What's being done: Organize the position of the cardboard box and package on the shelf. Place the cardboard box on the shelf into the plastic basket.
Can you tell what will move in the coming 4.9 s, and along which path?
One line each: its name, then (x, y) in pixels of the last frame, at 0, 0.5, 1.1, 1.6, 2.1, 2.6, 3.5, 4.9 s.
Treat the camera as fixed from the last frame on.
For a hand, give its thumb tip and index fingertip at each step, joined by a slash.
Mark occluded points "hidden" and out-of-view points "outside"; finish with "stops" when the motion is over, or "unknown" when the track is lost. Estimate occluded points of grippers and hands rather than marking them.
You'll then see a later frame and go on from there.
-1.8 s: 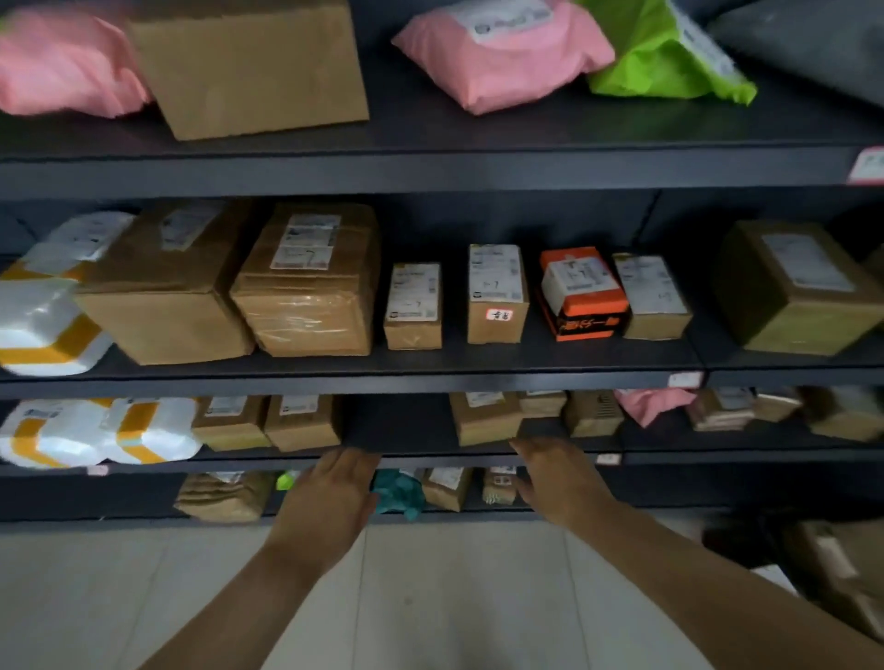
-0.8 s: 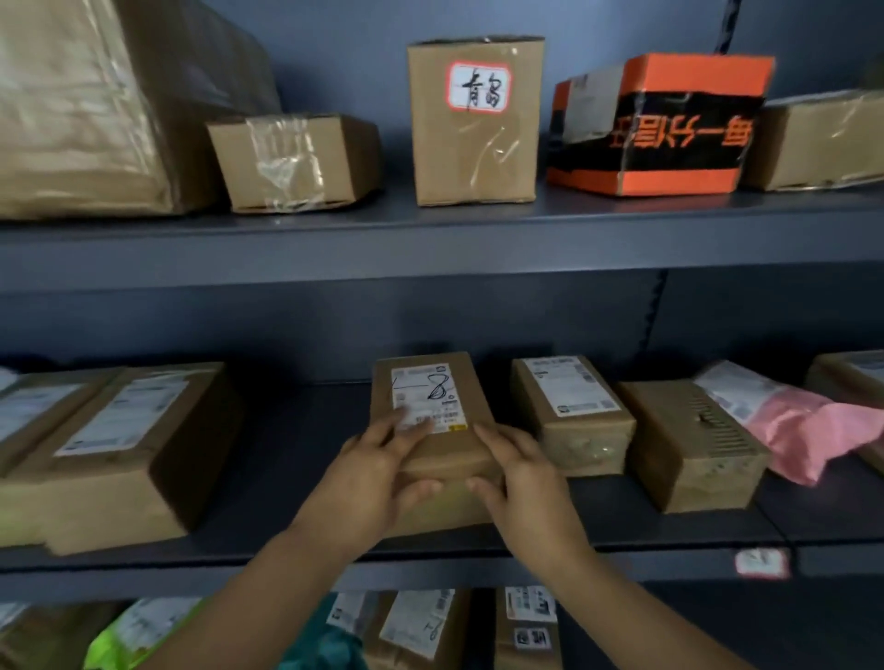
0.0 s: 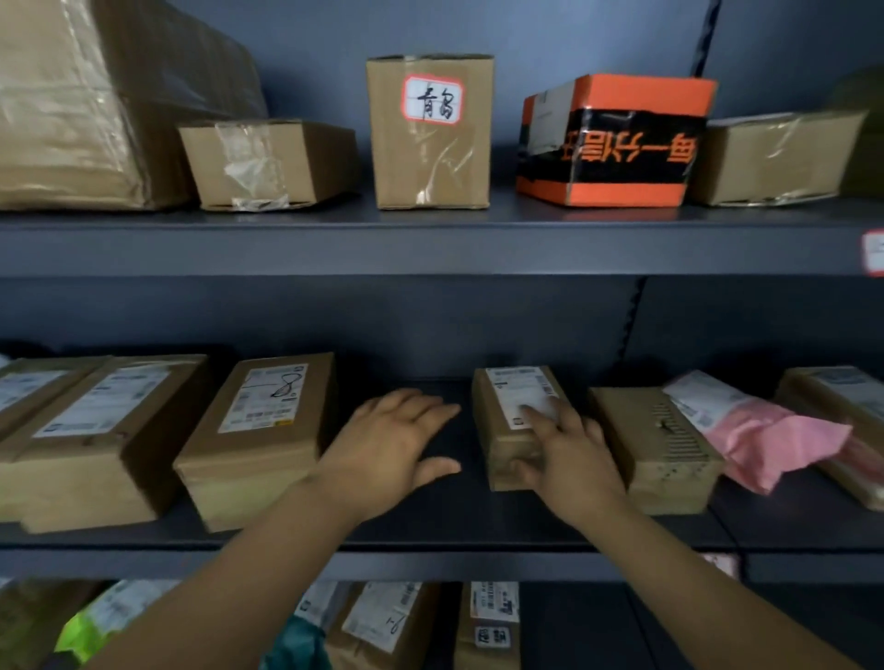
small cardboard box with clear tape: (521, 421) (446, 435) (383, 435) (382, 435) (370, 436) stops
small printed cardboard box with a red sticker: (656, 446) (645, 443) (564, 437) (555, 442) (579, 484) outside outside outside
left hand: (469, 456)/(457, 398) (453, 458)/(451, 411) (395, 451)/(386, 409) (392, 454)/(385, 431) (537, 520)/(561, 426) outside outside outside
right hand: (513, 458)/(523, 396) (601, 458)/(638, 403) (580, 526)/(531, 432) (539, 476)/(619, 398) (574, 530)/(621, 431) outside outside outside

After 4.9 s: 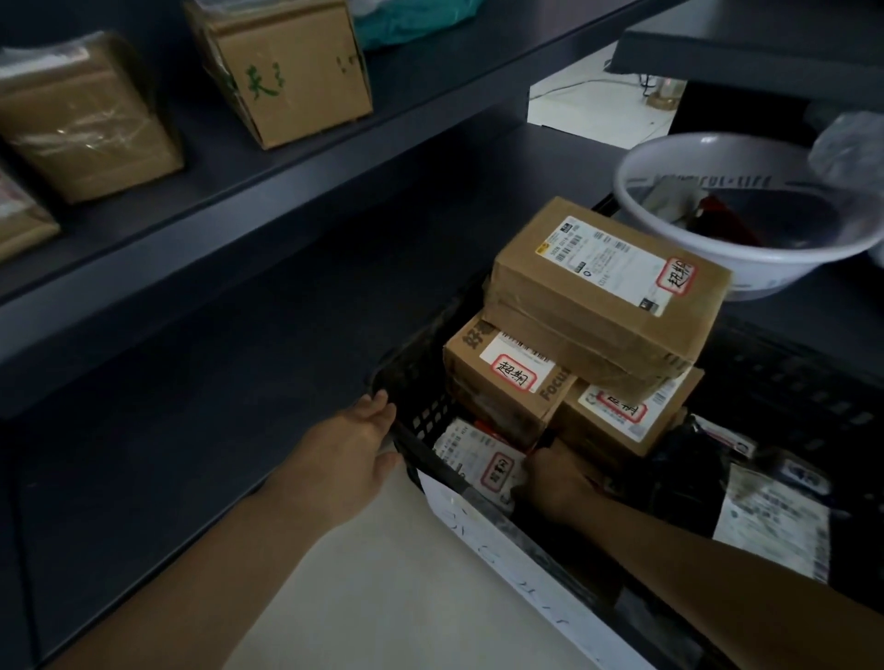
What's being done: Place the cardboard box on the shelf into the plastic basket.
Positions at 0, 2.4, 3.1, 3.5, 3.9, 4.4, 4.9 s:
cardboard box with red-printed tape and a blue sticker: (19, 214) outside outside outside outside (426, 93) (496, 341)
left hand: (404, 436)/(404, 377) outside unknown
right hand: (514, 490)/(516, 468) outside outside unknown

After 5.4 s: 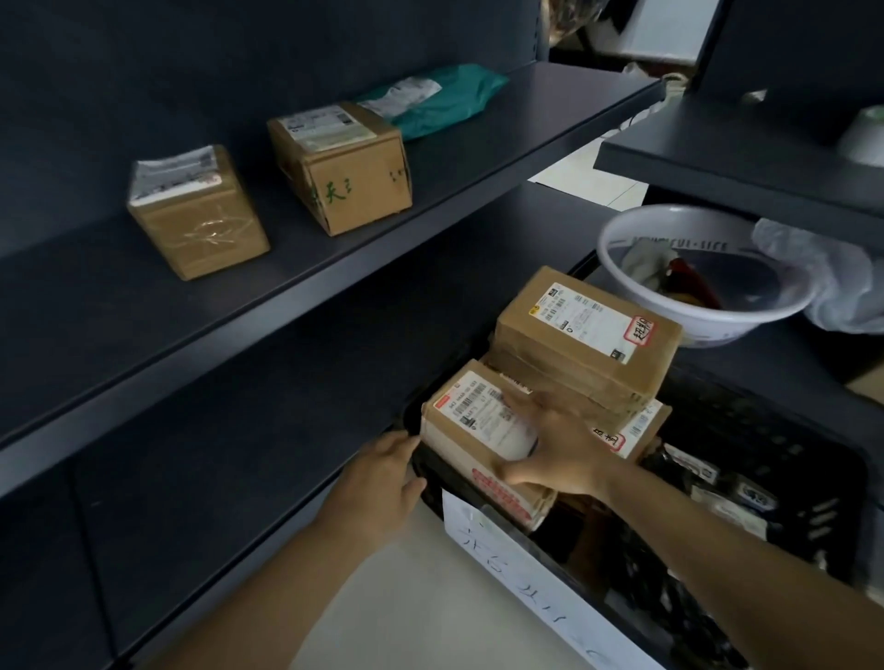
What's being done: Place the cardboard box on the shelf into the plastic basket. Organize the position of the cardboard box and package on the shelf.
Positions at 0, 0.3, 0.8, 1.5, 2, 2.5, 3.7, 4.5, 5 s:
cardboard box with red-printed tape and a blue sticker: (488, 439) (474, 451) (478, 460) (437, 467) hidden hidden hidden hidden hidden
small cardboard box with a wrinkled label and red sticker: (197, 210) (197, 210) (197, 210) (197, 210) (188, 207) outside outside (69, 168) outside
cardboard box with green characters: (340, 166) (340, 166) (340, 166) (340, 166) (340, 166) (340, 166) (340, 166) (318, 148) (185, 141)
left hand: (427, 466)/(422, 418) (441, 491)/(459, 444) (442, 484)/(463, 443) (149, 384)/(165, 328) outside outside outside (135, 225)/(3, 115) (37, 251)/outside
right hand: (491, 473)/(504, 387) (486, 481)/(481, 422) (547, 536)/(504, 472) (353, 310)/(337, 263) (151, 151)/(194, 121) outside (7, 395)/outside (277, 166)/(357, 102) (200, 232)/(289, 100)

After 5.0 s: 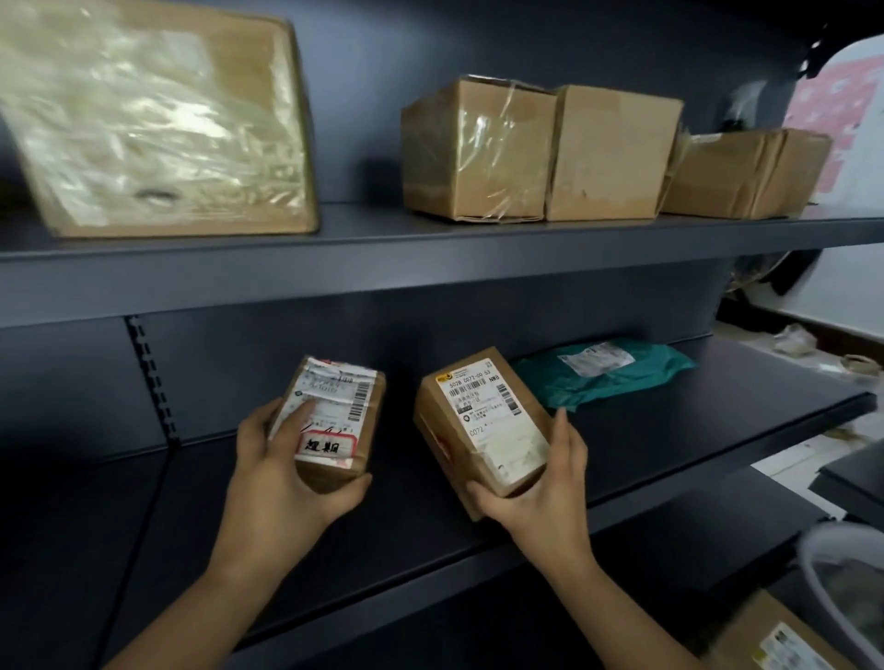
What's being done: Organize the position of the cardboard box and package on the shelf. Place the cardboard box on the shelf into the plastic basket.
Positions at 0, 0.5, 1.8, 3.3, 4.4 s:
small cardboard box with a wrinkled label and red sticker: (329, 419) outside (174, 564) outside outside
cardboard box with green characters: (483, 428) (292, 496) (13, 569) stops
left hand: (366, 487)/(319, 398) (66, 555)/outside (282, 655)/(242, 488) (546, 667)/(534, 628) (332, 543)/(334, 496)
right hand: (464, 492)/(556, 404) (241, 549)/(317, 449) (243, 576)/(314, 484) outside/(669, 647) (518, 500)/(535, 435)

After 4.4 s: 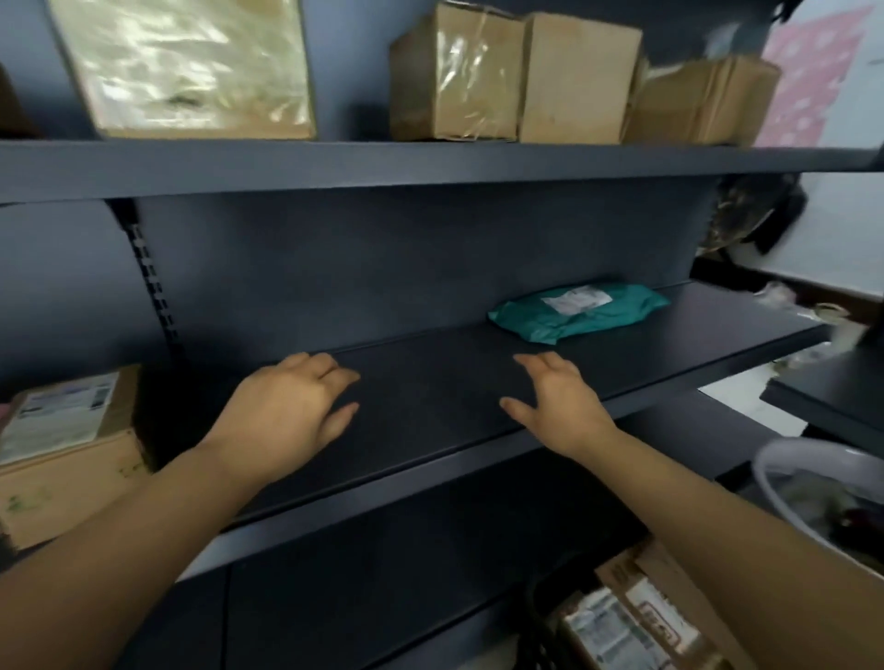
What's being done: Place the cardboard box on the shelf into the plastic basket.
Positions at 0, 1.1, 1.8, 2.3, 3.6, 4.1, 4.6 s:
teal plastic package: (577, 309) (545, 319) (349, 422) (276, 433) (262, 433) stops
left hand: (342, 426)/(342, 390) (501, 340)/(495, 316) (336, 497)/(337, 453) (241, 523)/(249, 459) outside outside outside
right hand: (501, 395)/(516, 344) (526, 363)/(516, 360) (422, 447)/(373, 442) (355, 468)/(306, 437) outside outside/(79, 649) outside/(86, 643)

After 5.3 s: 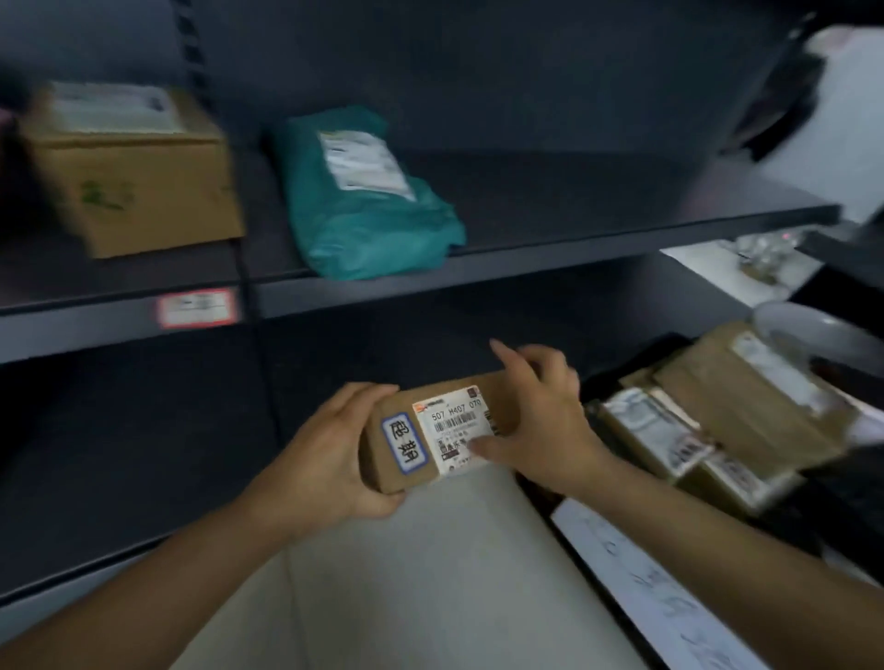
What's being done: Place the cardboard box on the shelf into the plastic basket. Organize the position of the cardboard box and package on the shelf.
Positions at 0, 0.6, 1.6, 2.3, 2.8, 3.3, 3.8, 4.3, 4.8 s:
narrow cardboard box with a blue sticker: (445, 430) (809, 451) outside outside (875, 503) hidden hidden hidden hidden
left hand: (414, 501)/(405, 383) (726, 440)/(740, 383) (799, 505)/(798, 468) (707, 471)/(716, 435) (690, 454)/(678, 424) (404, 431)/(397, 410) outside outside outside
right hand: (464, 442)/(489, 334) (821, 496)/(839, 402) (863, 527)/outside (842, 536)/outside (808, 530)/(871, 500) (482, 447)/(465, 412) outside outside outside

